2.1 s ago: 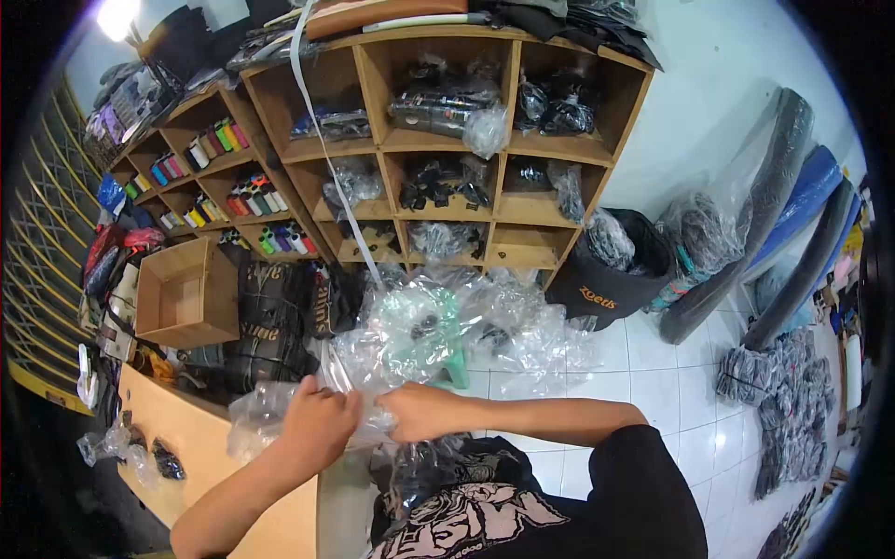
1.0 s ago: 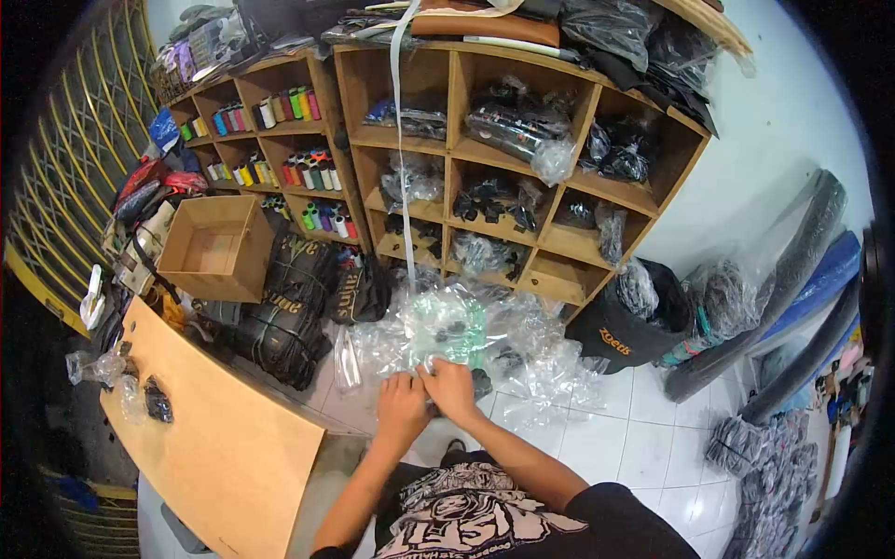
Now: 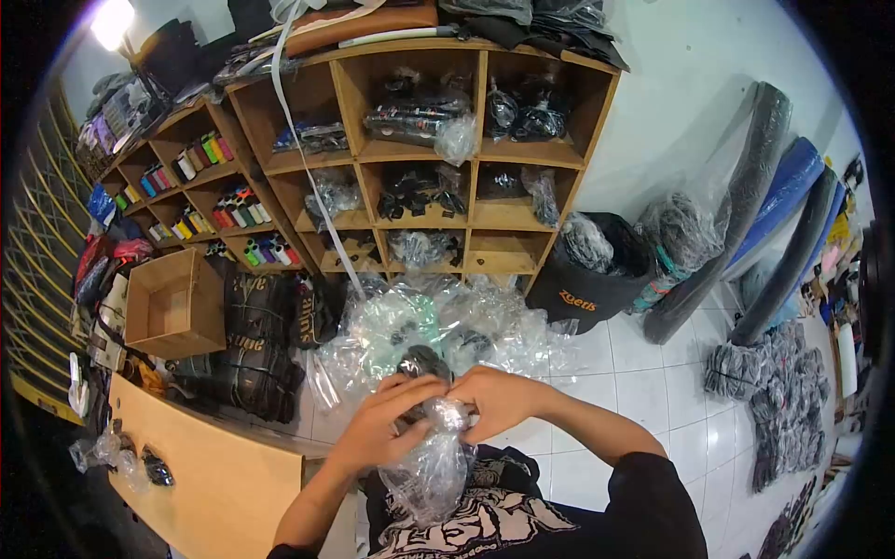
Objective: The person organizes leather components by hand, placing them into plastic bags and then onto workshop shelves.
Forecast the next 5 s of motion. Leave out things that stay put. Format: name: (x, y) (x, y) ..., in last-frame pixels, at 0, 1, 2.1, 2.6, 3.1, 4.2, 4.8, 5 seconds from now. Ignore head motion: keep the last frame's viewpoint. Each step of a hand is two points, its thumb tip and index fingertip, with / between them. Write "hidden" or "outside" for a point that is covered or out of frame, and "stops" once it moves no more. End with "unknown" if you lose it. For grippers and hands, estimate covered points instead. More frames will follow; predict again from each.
clear plastic bag of black leather pieces: (424, 398) (440, 438) (462, 464) (456, 468) (460, 459) (447, 452) stops
left hand: (430, 427)/(440, 392) (441, 447)/(436, 431) (438, 431)/(433, 417) (433, 444)/(433, 430) (430, 434)/(421, 416) (411, 428)/(412, 411) (419, 427)/(414, 418) (418, 421)/(411, 412)
right hand: (466, 436)/(458, 418) (460, 456)/(451, 424) (450, 442)/(449, 414) (449, 440)/(445, 419) (441, 430)/(438, 416) (431, 426)/(431, 406) (434, 427)/(424, 410) (430, 426)/(421, 402)

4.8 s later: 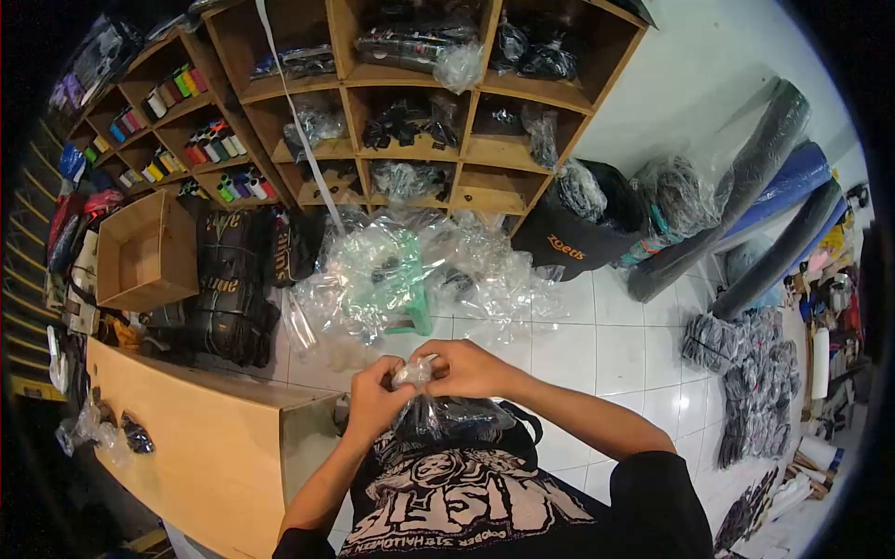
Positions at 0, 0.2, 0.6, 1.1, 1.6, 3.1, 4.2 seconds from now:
clear plastic bag of black leather pieces: (445, 412) (445, 412) (437, 418) (443, 406) (438, 402) (490, 125) (538, 21)
left hand: (409, 385)/(404, 374) (408, 378)/(400, 367) (410, 375)/(402, 368) (406, 372)/(400, 366) (408, 376)/(405, 366) (498, 142)/(496, 131) (398, 168)/(392, 158)
right hand: (428, 387)/(415, 366) (421, 384)/(412, 356) (420, 376)/(420, 351) (418, 372)/(415, 345) (418, 365)/(415, 347) (497, 130)/(503, 111) (542, 28)/(544, 31)

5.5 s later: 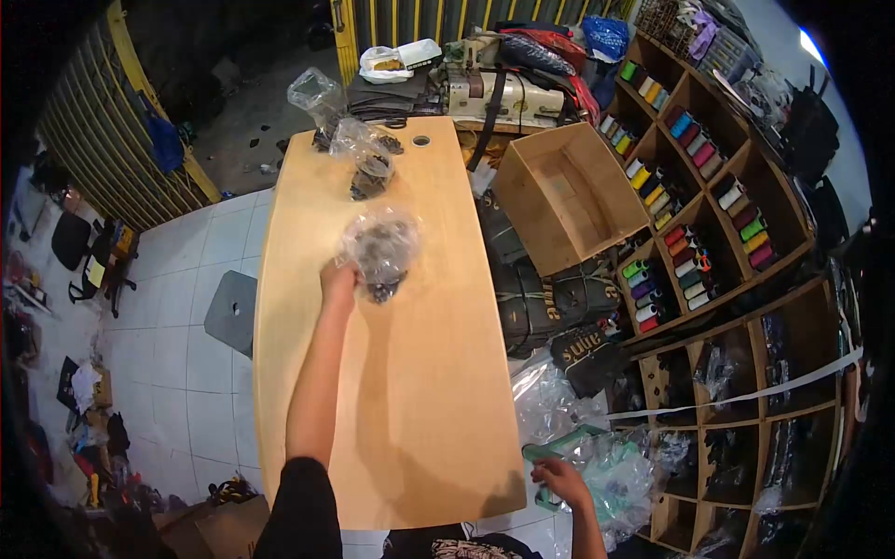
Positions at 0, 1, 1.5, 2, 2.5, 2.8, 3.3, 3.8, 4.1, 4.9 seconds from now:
clear plastic bag with a clump of dark pieces: (380, 261) (389, 385) stops
flat clear bag of black leather strips: (369, 175) (378, 173) (378, 288) stops
clear bag with a few small black pieces: (378, 143) (378, 143) (374, 141) (373, 189) (373, 225) stops
large clear bag of black leather strips: (323, 123) (323, 123) (323, 123) (323, 123) (336, 124) (321, 132) (260, 429) (442, 501) (488, 508) (462, 523)
left hand: (355, 265)/(355, 263) (370, 183)/(373, 181) (361, 135)/(354, 122) (368, 183)/(364, 179) (323, 100)/(321, 91) (295, 86)/(291, 86) (177, 405)/(175, 394) outside outside outside
right hand: (537, 471)/(535, 464) (463, 326)/(467, 315) unknown

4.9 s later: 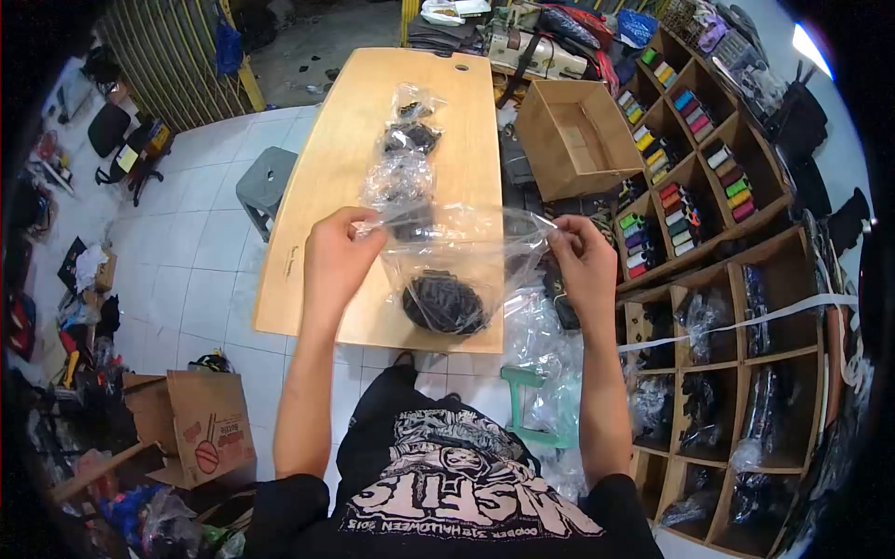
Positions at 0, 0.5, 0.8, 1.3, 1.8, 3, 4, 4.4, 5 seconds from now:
large clear bag of black leather strips: (443, 286) (447, 283) (437, 278) (438, 259) (424, 244) (471, 272) (558, 531) outside (564, 543)
left hand: (375, 228)/(372, 221) (368, 195)/(363, 199) (333, 199)/(333, 203) (314, 189)/(312, 192) (298, 201)/(301, 198) (478, 294)/(487, 259) (528, 488)/(557, 488) (600, 521)/(622, 518) (527, 558)/(533, 546)
right hand: (552, 234)/(556, 225) (555, 260)/(555, 234) (496, 307)/(515, 266) (527, 252)/(526, 238) (518, 264)/(524, 248) (446, 314)/(453, 287) (539, 541)/(553, 525) outside (568, 546)/(547, 547)

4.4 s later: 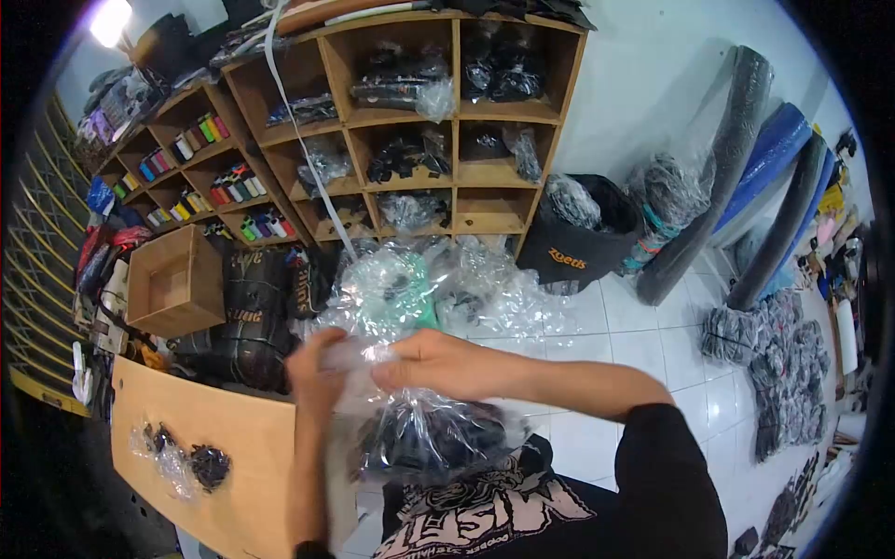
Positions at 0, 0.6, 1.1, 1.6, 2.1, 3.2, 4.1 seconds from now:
large clear bag of black leather strips: (427, 430) (420, 382) (427, 379) (439, 431) (474, 456) (480, 424) (382, 305)
left hand: (347, 370)/(342, 344) (453, 415)/(437, 408) (428, 423)/(421, 401) (439, 429)/(429, 392) (467, 474)/(470, 435) (460, 405)/(455, 384) (377, 328)/(375, 305)
right hand: (385, 383)/(387, 382) (429, 374)/(444, 389) (445, 401)/(435, 397) (468, 456)/(474, 432) (498, 472)/(488, 449) (486, 407)/(482, 374) (403, 326)/(397, 280)

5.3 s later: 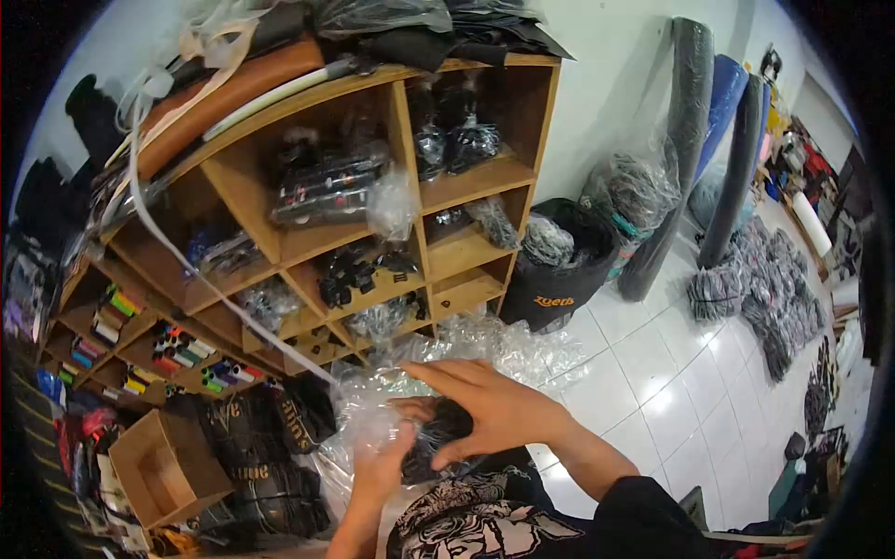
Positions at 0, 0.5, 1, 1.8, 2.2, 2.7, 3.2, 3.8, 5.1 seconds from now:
large clear bag of black leather strips: (427, 437) (516, 203) (520, 165) (524, 121) (520, 138) (427, 197) hidden hidden hidden
left hand: (415, 426)/(425, 411) (486, 193)/(471, 174) (445, 230)/(427, 220) (474, 261)/(458, 247) (490, 265)/(474, 251) (465, 315)/(453, 298) (422, 395)/(406, 389) outside unknown
right hand: (438, 455)/(409, 371) (538, 208)/(542, 193) (469, 102)/(480, 95) (513, 132)/(536, 126) (509, 153)/(534, 148) (453, 209)/(463, 191) (333, 110)/(341, 96) (404, 485)/(400, 482) outside

